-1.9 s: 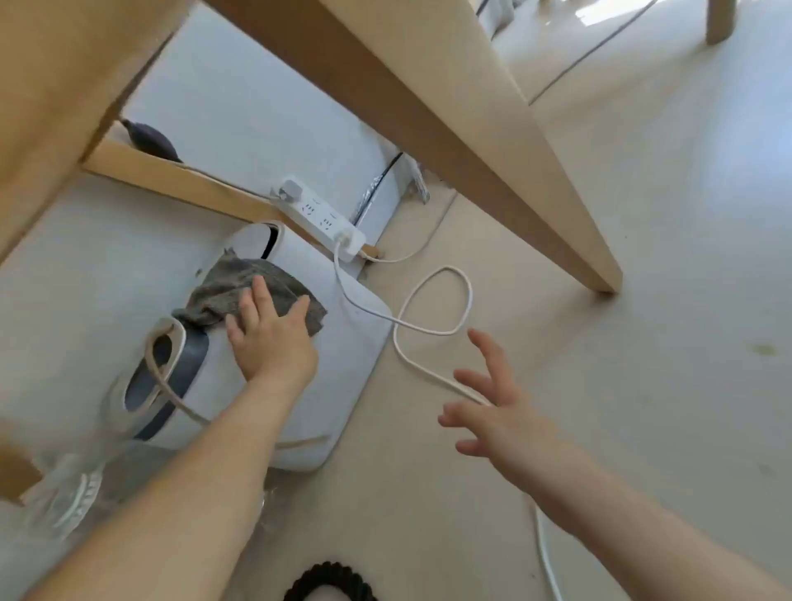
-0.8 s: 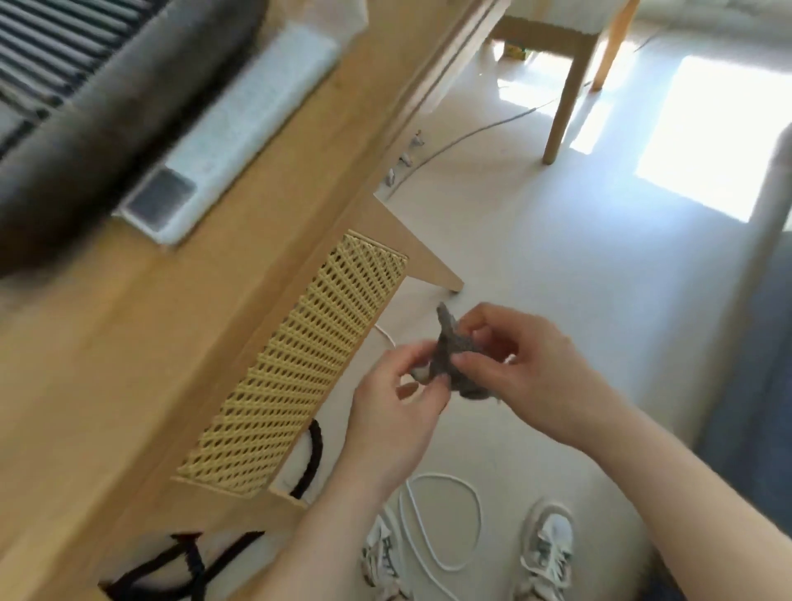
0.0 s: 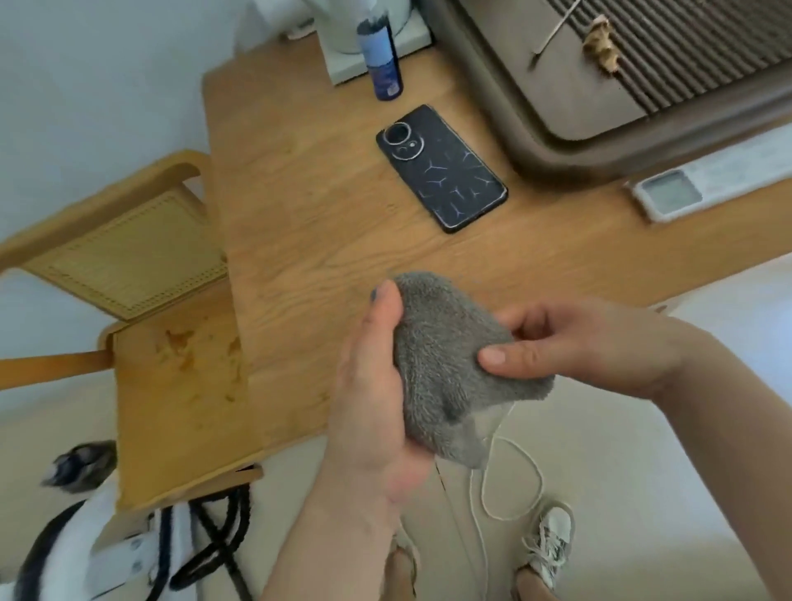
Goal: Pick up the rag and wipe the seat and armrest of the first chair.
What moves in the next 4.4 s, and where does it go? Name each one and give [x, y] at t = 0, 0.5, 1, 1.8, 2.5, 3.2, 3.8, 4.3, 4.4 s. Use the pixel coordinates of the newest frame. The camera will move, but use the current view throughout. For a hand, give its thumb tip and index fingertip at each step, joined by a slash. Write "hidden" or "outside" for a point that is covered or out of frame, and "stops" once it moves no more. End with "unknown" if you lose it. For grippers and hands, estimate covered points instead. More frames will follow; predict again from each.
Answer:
gray rag: [448, 359] [44, 455] [55, 494] [136, 483] [197, 522] [200, 496] [205, 542] [227, 530] [231, 536]
left hand: [396, 288]/[451, 299] [38, 411]/[43, 390] [60, 515]/[61, 474] [124, 478]/[149, 477] [143, 495]/[149, 490] [140, 508]/[164, 493] [161, 544]/[137, 525] [193, 525]/[194, 524] [205, 523]/[207, 513]
right hand: [472, 370]/[457, 379] [47, 449]/[85, 447] [91, 488]/[70, 450] [148, 518]/[147, 495] [162, 534]/[155, 507] [189, 522]/[170, 498] [173, 535]/[155, 539] [240, 484]/[229, 483] [241, 502]/[232, 502]

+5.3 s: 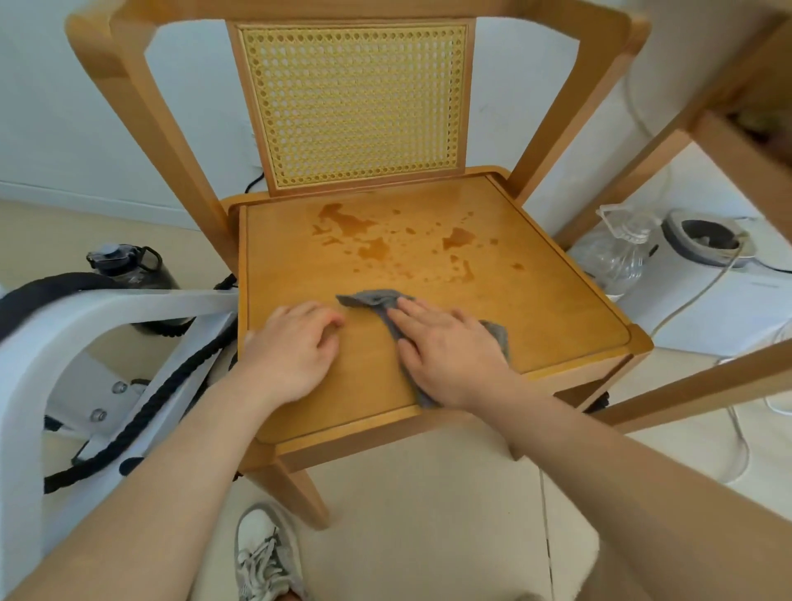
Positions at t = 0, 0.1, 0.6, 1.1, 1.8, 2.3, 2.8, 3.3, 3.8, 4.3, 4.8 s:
gray rag: [415, 328] [500, 301] [404, 310] [447, 315] [488, 372] [495, 342] [550, 336] [486, 287] [526, 281] [431, 286] [436, 298]
left hand: [335, 328]/[344, 313] [345, 329]/[348, 313] [363, 325]/[363, 299] [443, 421]/[427, 316] [416, 325]/[437, 314] [459, 385]/[455, 383] [583, 332]/[577, 291] [473, 268]/[458, 236] [559, 266]/[563, 236] [455, 301]/[453, 265] [289, 294]/[265, 269]
right hand: [397, 333]/[386, 301] [499, 304]/[496, 286] [431, 320]/[418, 297] [478, 328]/[465, 308] [498, 367]/[487, 347] [556, 319]/[521, 302] [611, 291]/[597, 317] [594, 281]/[587, 295] [586, 274]/[580, 270] [482, 254]/[470, 219] [388, 316]/[427, 278]

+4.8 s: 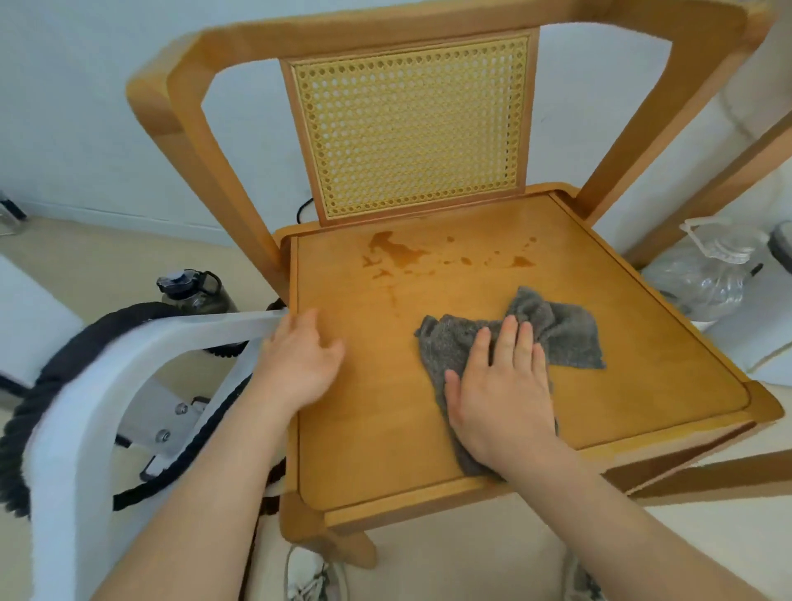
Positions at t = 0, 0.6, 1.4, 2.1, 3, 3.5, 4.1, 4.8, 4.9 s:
gray rag: [501, 344] [546, 326] [362, 307] [428, 338] [429, 333] [503, 324] [490, 291] [372, 334] [355, 365]
left hand: [341, 336]/[317, 307] [321, 337]/[302, 353] [344, 331]/[316, 305] [412, 304]/[413, 274] [331, 277]/[346, 265] [341, 334]/[313, 310] [308, 334]/[279, 325] [297, 367]/[294, 387] [282, 359]/[288, 367]
right hand: [447, 364]/[489, 320] [510, 325]/[525, 295] [355, 350]/[338, 317] [437, 327]/[420, 291] [451, 314]/[438, 285] [501, 330]/[501, 297] [481, 307]/[499, 277] [321, 365]/[316, 327] [320, 410]/[302, 366]

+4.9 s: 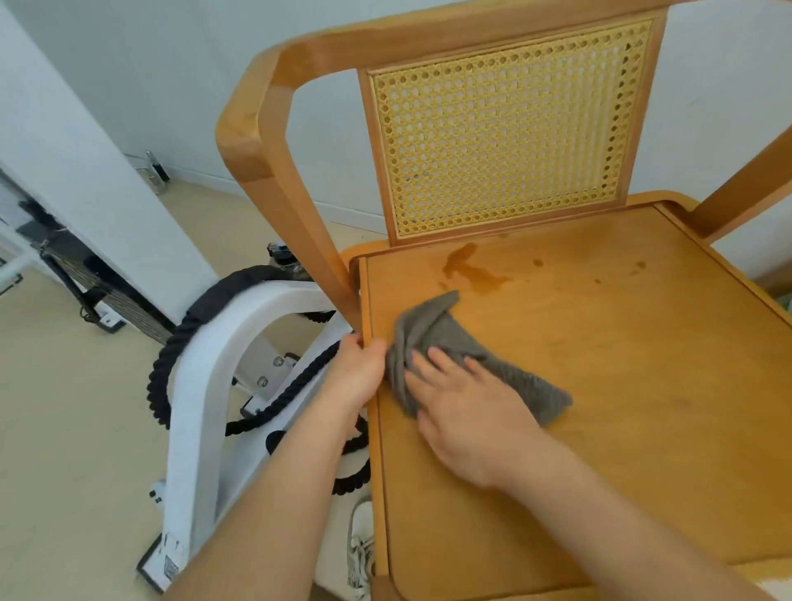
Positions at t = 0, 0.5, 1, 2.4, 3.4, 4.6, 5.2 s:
gray rag: [452, 353] [415, 287] [570, 300] [645, 281] outside [613, 493] outside
left hand: [381, 335]/[383, 343] [381, 287]/[372, 277] [442, 331]/[440, 298] [434, 324]/[423, 312] [676, 440]/[692, 412] [628, 505]/[639, 435] outside
right hand: [415, 390]/[400, 345] [363, 297]/[360, 261] [527, 304]/[537, 270] [585, 273]/[601, 248] outside [642, 580]/[624, 468] outside

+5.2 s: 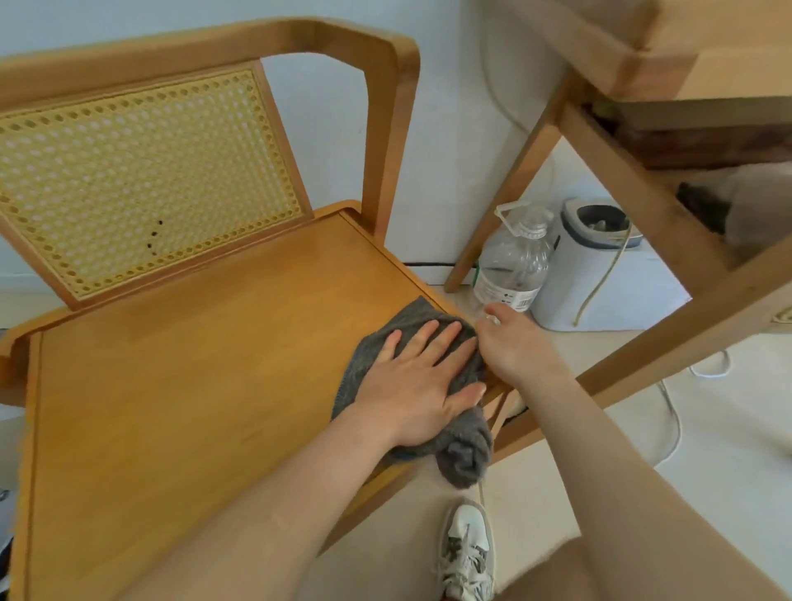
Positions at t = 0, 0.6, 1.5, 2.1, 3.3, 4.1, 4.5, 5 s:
gray rag: [415, 384] [340, 316] [362, 281] [379, 307] [273, 544] [148, 510] [168, 463] [174, 385]
left hand: [480, 381]/[473, 333] [356, 295]/[340, 271] [368, 268]/[361, 240] [414, 296]/[406, 263] [242, 594]/[227, 494] [157, 451]/[125, 409] [157, 398]/[131, 359] [182, 343]/[161, 313]
right hand: [482, 316]/[482, 299] [458, 321]/[463, 339] [436, 301]/[449, 328] [447, 301]/[452, 314] [268, 412]/[266, 384] [231, 426]/[233, 400] [216, 422]/[226, 403] [209, 392]/[209, 360]

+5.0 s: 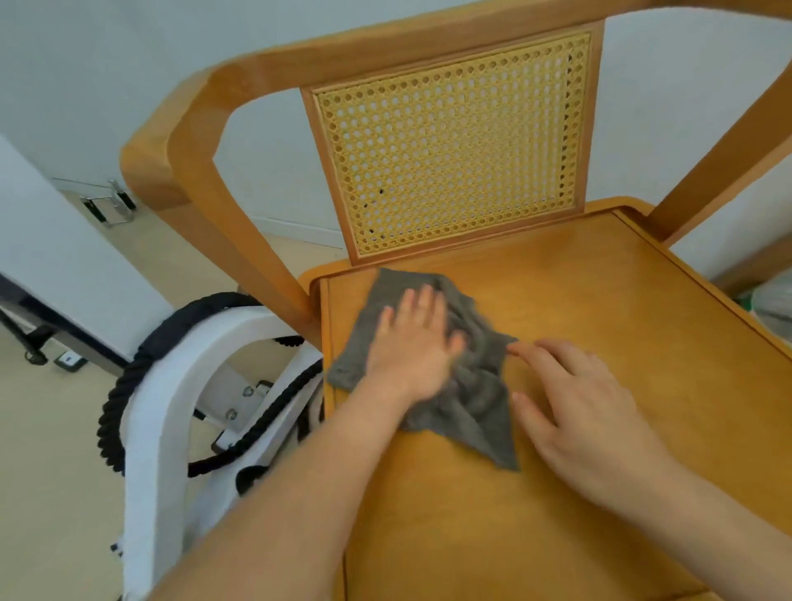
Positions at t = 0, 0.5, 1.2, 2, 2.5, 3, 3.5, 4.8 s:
gray rag: [431, 359] [380, 306] [318, 282] [244, 302] [271, 318] [187, 212] [90, 114] [121, 190]
left hand: [450, 322]/[428, 286] [338, 330]/[327, 320] [277, 309]/[294, 314] [174, 274]/[143, 250] [228, 279]/[222, 240] [180, 262]/[171, 229] [165, 214]/[164, 216] [82, 220]/[53, 174]
right hand: [511, 392]/[501, 353] [340, 326]/[330, 295] [331, 256]/[312, 261] [262, 270]/[263, 268] [231, 306]/[239, 253] [188, 225]/[204, 217] [48, 199]/[56, 173] [79, 161]/[78, 169]

